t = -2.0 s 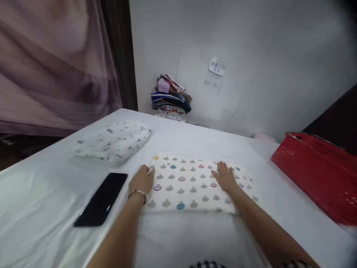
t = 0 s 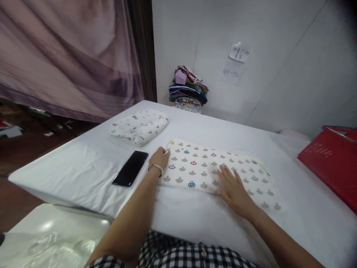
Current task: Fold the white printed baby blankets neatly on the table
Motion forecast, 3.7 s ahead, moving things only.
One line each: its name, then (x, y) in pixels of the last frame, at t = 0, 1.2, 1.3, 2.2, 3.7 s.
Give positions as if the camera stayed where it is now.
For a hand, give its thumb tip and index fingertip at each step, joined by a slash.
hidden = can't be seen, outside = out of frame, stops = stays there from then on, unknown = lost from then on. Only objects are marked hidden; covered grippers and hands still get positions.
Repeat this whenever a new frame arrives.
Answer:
white baby blanket with gray and colored mushroom print: (215, 171) (215, 171) (215, 171) (198, 175) (194, 174)
right hand: (217, 190)/(217, 170) (176, 174)/(177, 158) (179, 159)/(182, 147) (175, 142)/(173, 138) (172, 143)/(170, 140)

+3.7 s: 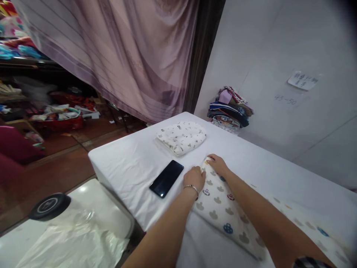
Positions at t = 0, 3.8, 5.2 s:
white baby blanket with gray and colored mushroom print: (240, 216) (282, 230) outside
right hand: (208, 161)/(206, 157) (331, 229)/(328, 225) (247, 197)/(250, 184)

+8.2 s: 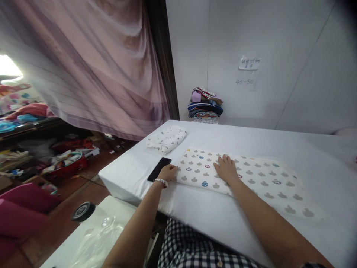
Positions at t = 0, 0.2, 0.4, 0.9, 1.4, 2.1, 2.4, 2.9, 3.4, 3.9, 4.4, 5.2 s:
white baby blanket with gray and colored mushroom print: (240, 176) (240, 176) (240, 176) (240, 176) (240, 176) (240, 176) (240, 176) (240, 176) (240, 176) (240, 176) (228, 168) (229, 168)
left hand: (178, 167)/(177, 170) (177, 171)/(176, 174) (176, 172)/(174, 175) (178, 172)/(174, 181) (178, 173)/(173, 179) (200, 155)/(194, 149) unknown
right hand: (216, 163)/(219, 158) (216, 163)/(219, 158) (215, 163)/(219, 158) (215, 163)/(219, 158) (215, 163)/(219, 157) (215, 163)/(218, 158) (215, 163)/(218, 157) (241, 160)/(247, 153) (261, 162)/(267, 156) (282, 163)/(287, 160) (298, 178)/(300, 184) (296, 176)/(290, 182)

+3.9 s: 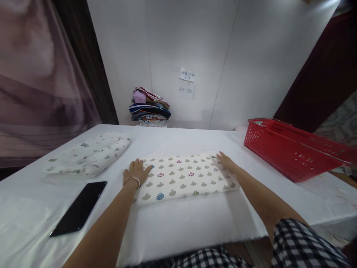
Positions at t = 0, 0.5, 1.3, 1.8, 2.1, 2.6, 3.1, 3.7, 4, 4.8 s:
left hand: (150, 166)/(141, 160) (150, 165)/(141, 160) (151, 166)/(141, 160) (150, 166)/(141, 160) (150, 165)/(141, 161) (149, 164)/(144, 158) (156, 172)/(150, 165) (152, 168)/(143, 163) (150, 165)/(143, 161) (160, 171)/(153, 163)
right hand: (217, 156)/(219, 153) (226, 165)/(227, 168) (225, 164)/(223, 169) (226, 163)/(221, 169) (226, 163)/(220, 169) (226, 164)/(220, 167) (226, 169)/(222, 172) stops

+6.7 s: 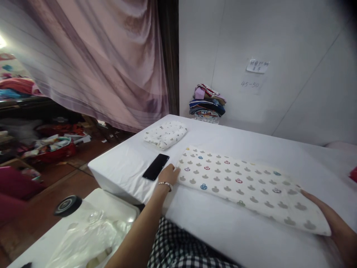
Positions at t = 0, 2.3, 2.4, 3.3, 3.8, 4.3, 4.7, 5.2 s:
white baby blanket with gray and colored mushroom print: (239, 182) (239, 185) (239, 185) (237, 184) (228, 180) (233, 180) (233, 176) (227, 173)
left hand: (179, 168)/(175, 171) (191, 147)/(187, 148) (191, 147)/(187, 146) (189, 146)/(189, 145) (200, 152)/(194, 146) (235, 180)/(230, 167) (253, 180)/(250, 177) (228, 160)/(233, 162)

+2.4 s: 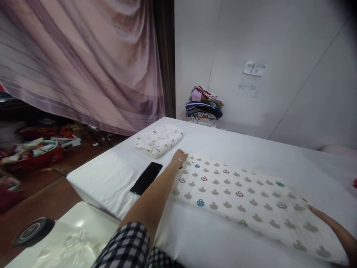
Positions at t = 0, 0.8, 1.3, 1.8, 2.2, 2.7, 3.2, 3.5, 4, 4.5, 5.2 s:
white baby blanket with gray and colored mushroom print: (240, 197) (238, 196) (228, 190) (233, 191) (233, 187) (227, 188) (210, 179) (205, 176) (203, 176) (201, 180) (201, 180)
left hand: (187, 154)/(183, 153) (185, 152)/(185, 152) (197, 160)/(191, 153) (237, 195)/(231, 179) (258, 199)/(254, 192) (230, 173)/(234, 174) (181, 159)/(198, 165) (177, 156)/(192, 165) (186, 166)/(187, 168) (178, 165)/(178, 163) (178, 167)/(177, 167)

